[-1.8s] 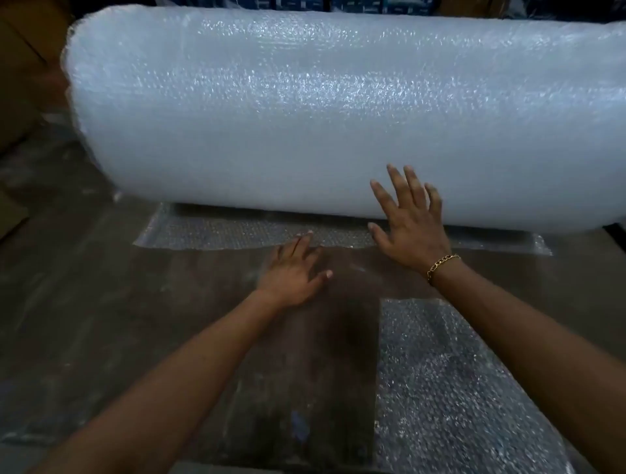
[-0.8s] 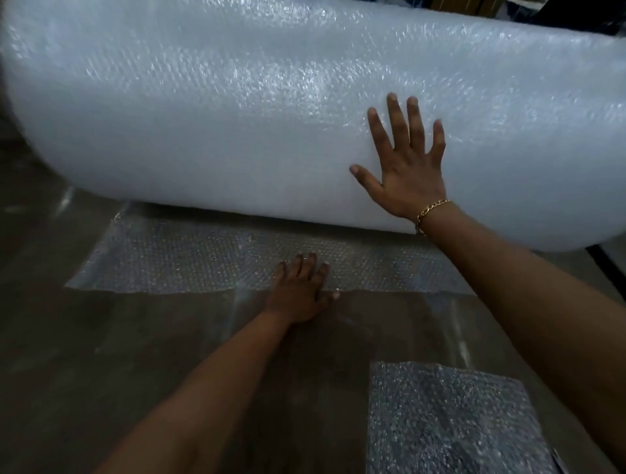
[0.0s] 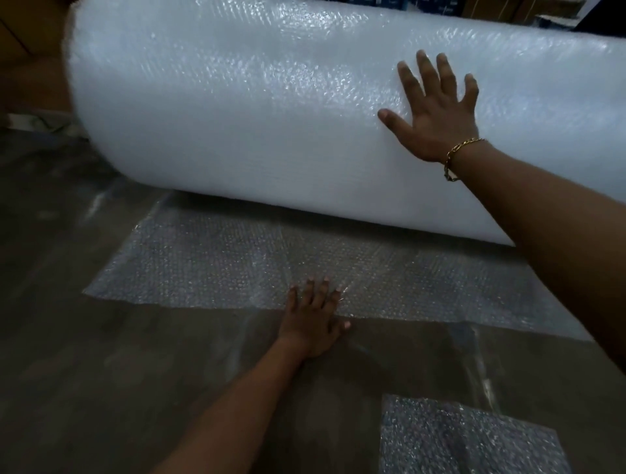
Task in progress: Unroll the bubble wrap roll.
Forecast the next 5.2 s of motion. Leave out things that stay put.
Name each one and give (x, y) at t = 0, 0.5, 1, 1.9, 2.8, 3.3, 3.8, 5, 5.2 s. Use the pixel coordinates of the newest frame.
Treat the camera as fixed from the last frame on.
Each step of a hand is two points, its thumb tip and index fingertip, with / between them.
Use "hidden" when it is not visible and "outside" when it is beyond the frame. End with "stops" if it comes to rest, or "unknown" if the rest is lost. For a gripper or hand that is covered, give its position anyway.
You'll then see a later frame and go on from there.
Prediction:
large bubble wrap roll: (357, 117) (355, 127) (354, 128) (350, 141) (369, 131) (389, 124) (367, 115) (362, 114) (358, 112)
left hand: (346, 319)/(335, 286) (325, 308)/(328, 300) (338, 307)/(335, 289) (335, 351)/(334, 326) (334, 355)/(324, 344) (327, 340)/(321, 310) (329, 334)/(322, 306) (313, 323)/(303, 285) (306, 316)/(295, 280)
right hand: (384, 112)/(405, 67) (385, 107)/(405, 64) (384, 105)/(404, 62) (381, 123)/(408, 73) (365, 115)/(392, 70) (365, 102)/(390, 62) (363, 90)/(388, 52) (367, 91)/(392, 46) (366, 98)/(392, 52)

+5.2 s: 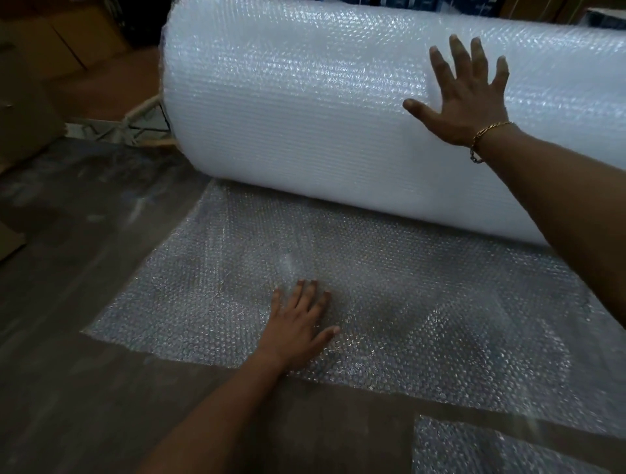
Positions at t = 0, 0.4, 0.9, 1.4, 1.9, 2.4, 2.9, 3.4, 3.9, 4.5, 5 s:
small square bubble wrap piece: (479, 452) (479, 452) (479, 452) (479, 452) outside outside outside outside (405, 460) (243, 312) (225, 286)
left hand: (337, 325)/(326, 287) (294, 325)/(285, 284) (324, 388)/(322, 337) outside/(443, 457) outside outside outside outside outside/(328, 392) (144, 322)/(164, 266) (133, 275)/(156, 239)
right hand: (409, 101)/(437, 53) (385, 246)/(407, 210) (402, 401)/(424, 361) outside outside outside outside outside outside/(520, 442) (271, 324)/(294, 279) (242, 284)/(258, 250)

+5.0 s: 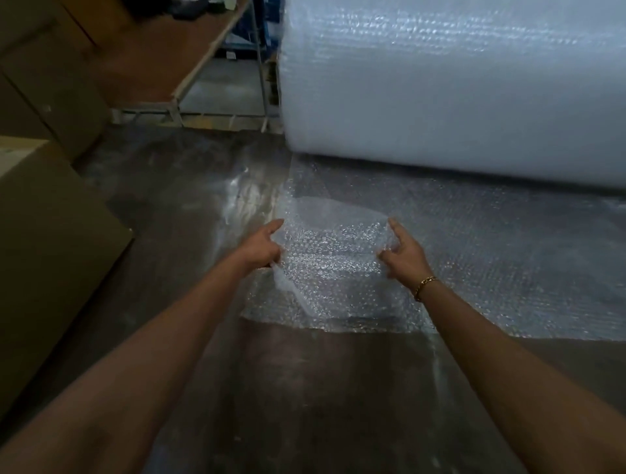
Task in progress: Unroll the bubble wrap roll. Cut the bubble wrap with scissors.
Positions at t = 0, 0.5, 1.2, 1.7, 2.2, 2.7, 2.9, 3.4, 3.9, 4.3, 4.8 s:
small square bubble wrap piece: (337, 261) (333, 268) (332, 267) (323, 260) stops
red-handled scissors: outside outside outside outside outside outside outside outside outside outside (558, 353)
left hand: (271, 257)/(281, 219) (278, 273)/(272, 238) (274, 293)/(268, 265) (306, 284)/(296, 255) (320, 269)/(306, 241) (377, 282)/(364, 257) (450, 305)/(435, 269) outside outside outside (614, 337)/(623, 344)
right hand: (384, 255)/(391, 220) (377, 253)/(392, 225) (392, 305)/(401, 285) (378, 287)/(388, 260) (366, 262)/(379, 235) (447, 287)/(456, 267) (534, 327)/(540, 308) outside outside outside (601, 380)/(601, 363)

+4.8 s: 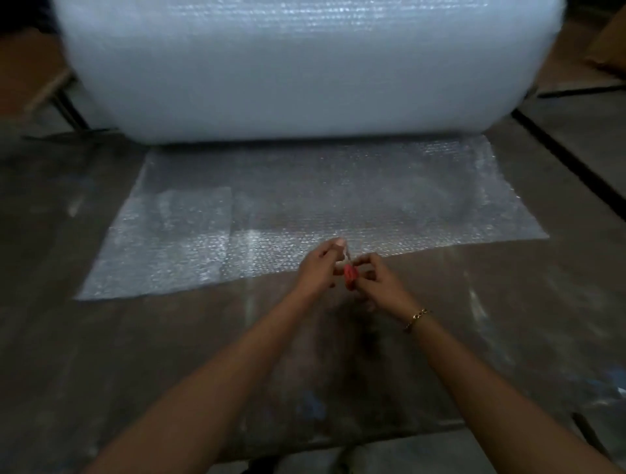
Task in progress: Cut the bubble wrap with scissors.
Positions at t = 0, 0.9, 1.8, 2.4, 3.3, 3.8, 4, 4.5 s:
red-handled scissors: (349, 271) (175, 254) (185, 281) (169, 295) (168, 283) (161, 295) (158, 290) (155, 282)
left hand: (343, 241)/(350, 245) (195, 273)/(204, 272) (207, 283)/(206, 274) (206, 279)/(210, 271) (202, 294)/(210, 278) stops
right hand: (350, 278)/(354, 267) (216, 263)/(222, 251) (229, 287)/(229, 284) (218, 298)/(213, 299) (215, 283)/(216, 288) (206, 292)/(210, 300) (201, 282)/(205, 296) (200, 276)/(203, 287)

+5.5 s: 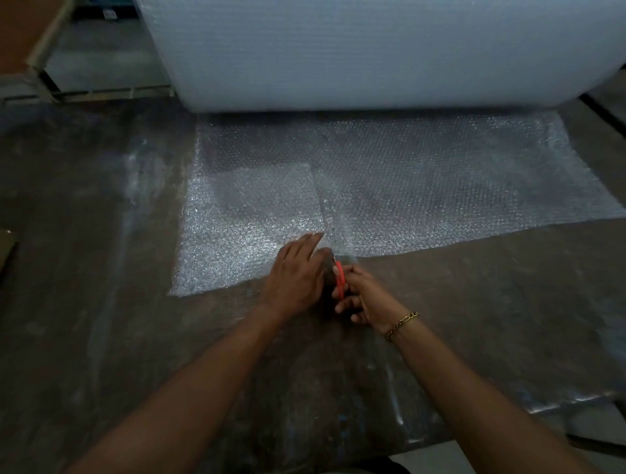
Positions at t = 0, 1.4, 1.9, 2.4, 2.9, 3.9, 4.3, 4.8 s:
left hand: (318, 270)/(325, 252) (325, 284)/(327, 256) (323, 282)/(326, 255) (324, 280)/(327, 254) (322, 281)/(326, 256) (320, 284)/(326, 257) (317, 286)/(325, 258) (313, 288)/(323, 259)
right hand: (334, 267)/(331, 274) (332, 257)/(329, 271) (330, 261)/(331, 269) (335, 258)/(329, 280) (335, 252)/(331, 280) (331, 253)/(331, 270) (329, 253)/(330, 269) (326, 256)/(331, 268)

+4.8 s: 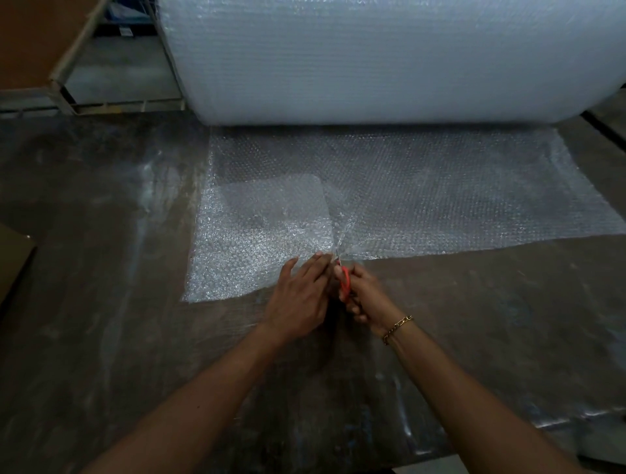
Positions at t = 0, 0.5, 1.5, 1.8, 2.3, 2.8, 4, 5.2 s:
right hand: (335, 265)/(340, 277) (341, 260)/(336, 282) (335, 252)/(333, 280) (331, 264)/(335, 274) (334, 256)/(332, 284) (333, 251)/(330, 285) (337, 261)/(328, 287) (328, 268)/(332, 278)

